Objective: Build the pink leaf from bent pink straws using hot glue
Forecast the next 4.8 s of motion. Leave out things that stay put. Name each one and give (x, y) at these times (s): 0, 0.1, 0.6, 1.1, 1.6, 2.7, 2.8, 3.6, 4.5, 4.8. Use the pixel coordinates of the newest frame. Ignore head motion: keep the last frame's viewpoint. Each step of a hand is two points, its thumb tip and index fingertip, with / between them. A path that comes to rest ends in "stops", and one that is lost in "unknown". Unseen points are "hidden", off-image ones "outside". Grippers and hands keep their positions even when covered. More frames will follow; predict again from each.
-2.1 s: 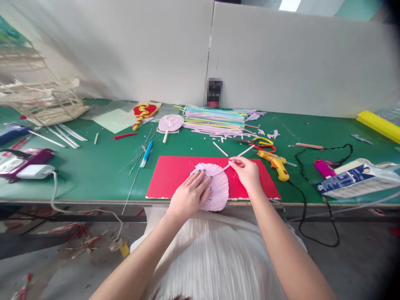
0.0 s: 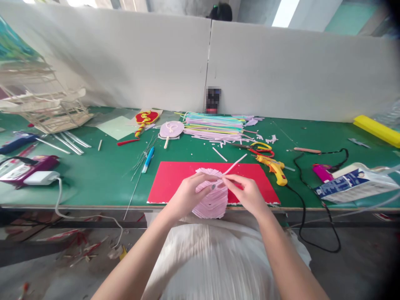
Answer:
left hand: (210, 185)/(215, 182) (206, 182)/(207, 182) (208, 190)/(210, 179) (209, 198)/(211, 183) (209, 197)/(210, 184) (208, 196)/(210, 184) (208, 196)/(210, 184) (208, 196)/(210, 185) (200, 183)/(203, 172) (206, 168)/(204, 163)
right hand: (228, 179)/(223, 173) (230, 177)/(226, 173) (223, 187)/(219, 176) (221, 194)/(215, 180) (221, 194)/(215, 182) (225, 191)/(219, 180) (225, 191)/(219, 180) (225, 191)/(220, 178) (229, 188)/(228, 171) (234, 185)/(232, 171)

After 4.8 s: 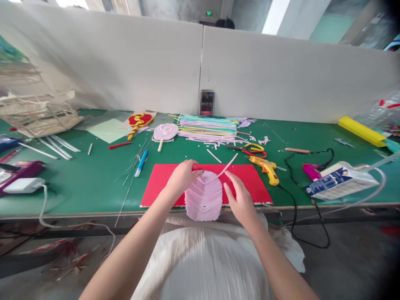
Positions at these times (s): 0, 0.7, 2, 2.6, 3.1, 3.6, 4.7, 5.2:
pink straw leaf: (204, 196) (211, 174) (203, 170) stops
long pink straw: (228, 165) (236, 122) (157, 182) (155, 182) (152, 183) (151, 183) (155, 181) (155, 181)
yellow hot glue gun: (266, 168) (266, 168) (266, 168) (266, 168) (268, 166) (266, 165) (277, 161) (254, 166)
left hand: (200, 171)/(199, 166) (208, 159)/(204, 159) (191, 193)/(192, 195) (196, 174)/(195, 181) (189, 169)/(191, 167) (190, 171)/(191, 170) (206, 183)/(205, 174) (209, 177)/(208, 176)
right hand: (228, 186)/(225, 172) (247, 177)/(235, 171) (208, 153)/(207, 142) (272, 162)/(276, 170) (269, 169)/(274, 171) (267, 168)/(272, 171) (277, 168)/(284, 168) (250, 177)/(261, 170)

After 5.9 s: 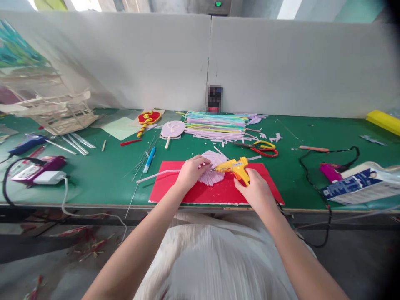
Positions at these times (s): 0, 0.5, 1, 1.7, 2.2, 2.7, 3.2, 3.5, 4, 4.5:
yellow hot glue gun: (236, 167) (233, 167) (233, 167) (233, 167) (235, 168) (237, 171) (238, 174) (239, 175) (241, 177) (270, 173)
left hand: (209, 165)/(211, 165) (208, 164)/(210, 164) (207, 164)/(209, 164) (207, 164)/(209, 165) (207, 165)/(210, 165) (208, 166)/(210, 165) (208, 166)/(210, 166) (208, 166)/(210, 166) (208, 167)/(211, 167) (200, 173)/(205, 168)
right hand: (237, 178)/(242, 170) (236, 177)/(238, 170) (237, 178)/(237, 169) (238, 177)/(237, 168) (239, 179)/(239, 170) (242, 183)/(241, 175) (244, 186)/(243, 177) (245, 187)/(244, 178) (247, 190)/(247, 181) (266, 181)/(278, 177)

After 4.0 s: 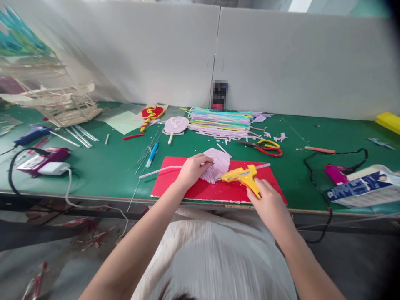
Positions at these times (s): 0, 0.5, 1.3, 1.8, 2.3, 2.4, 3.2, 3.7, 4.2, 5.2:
yellow hot glue gun: (244, 175) (274, 173) (276, 175) stops
left hand: (211, 164)/(214, 164) (203, 170)/(208, 165) (204, 177)/(209, 171) (204, 177)/(210, 171) (205, 178)/(211, 173) (205, 178)/(211, 173) (205, 178)/(210, 169) (206, 185)/(210, 170) (209, 197)/(212, 178) (190, 179)/(196, 168)
right hand: (250, 189)/(250, 179) (269, 180)/(282, 177) (220, 181)/(215, 176) (218, 184)/(212, 179) (218, 186)/(212, 181) (219, 186)/(213, 181) (219, 189)/(212, 182) (220, 189)/(213, 182) (221, 189)/(214, 182) (229, 178)/(222, 173)

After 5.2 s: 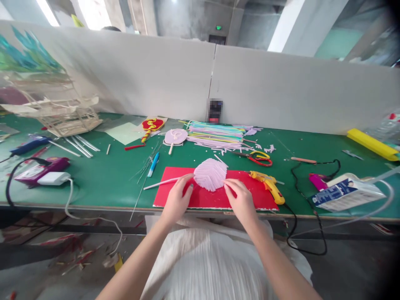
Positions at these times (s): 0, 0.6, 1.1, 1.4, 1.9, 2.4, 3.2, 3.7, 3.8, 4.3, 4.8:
pink straw leaf: (210, 174) (213, 178) (209, 173) (210, 165) (213, 178) (206, 175) (205, 176) (206, 167) (209, 166) (213, 170) (217, 175)
long pink straw: (164, 182) (166, 181) (186, 149) (248, 130) (245, 144) (234, 149) (233, 146) (240, 141) (240, 133) (246, 135) (255, 140)
red and yellow scissors: (258, 157) (258, 157) (258, 157) (258, 157) (258, 157) (258, 157) (254, 159) (278, 165) (277, 173) (261, 187) (261, 188)
left hand: (192, 187)/(197, 177) (184, 185)/(188, 181) (177, 180)/(181, 178) (179, 166)/(186, 163) (212, 166)/(208, 166) (206, 164)/(201, 164) (203, 163)/(201, 164) (204, 154)/(202, 155) (205, 152)/(203, 153) (210, 153)/(208, 154) (215, 156)/(211, 156)
right hand: (227, 186)/(221, 181) (202, 175)/(197, 170) (207, 160)/(207, 159) (227, 154)/(227, 154) (229, 166)/(227, 165) (271, 185)/(271, 179) (261, 162)/(257, 159) (268, 156)/(266, 166) (269, 165)/(262, 175) (247, 177)/(250, 186) unknown

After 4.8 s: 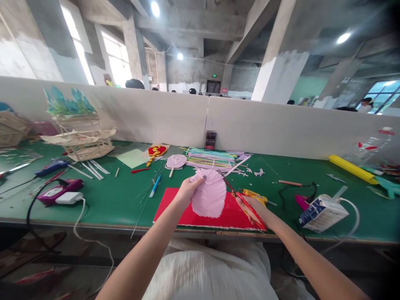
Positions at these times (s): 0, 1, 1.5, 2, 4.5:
pink straw leaf: (209, 193) (210, 194) (209, 194) (202, 201) (203, 202)
long pink straw: (238, 166) (234, 170) (233, 182) stops
red and yellow scissors: (244, 205) (245, 207) (243, 198) (243, 177) (247, 180)
left hand: (206, 177)/(205, 178) (209, 178)/(208, 179) (205, 178)/(204, 180) (200, 189)/(197, 185) (230, 207)/(241, 197)

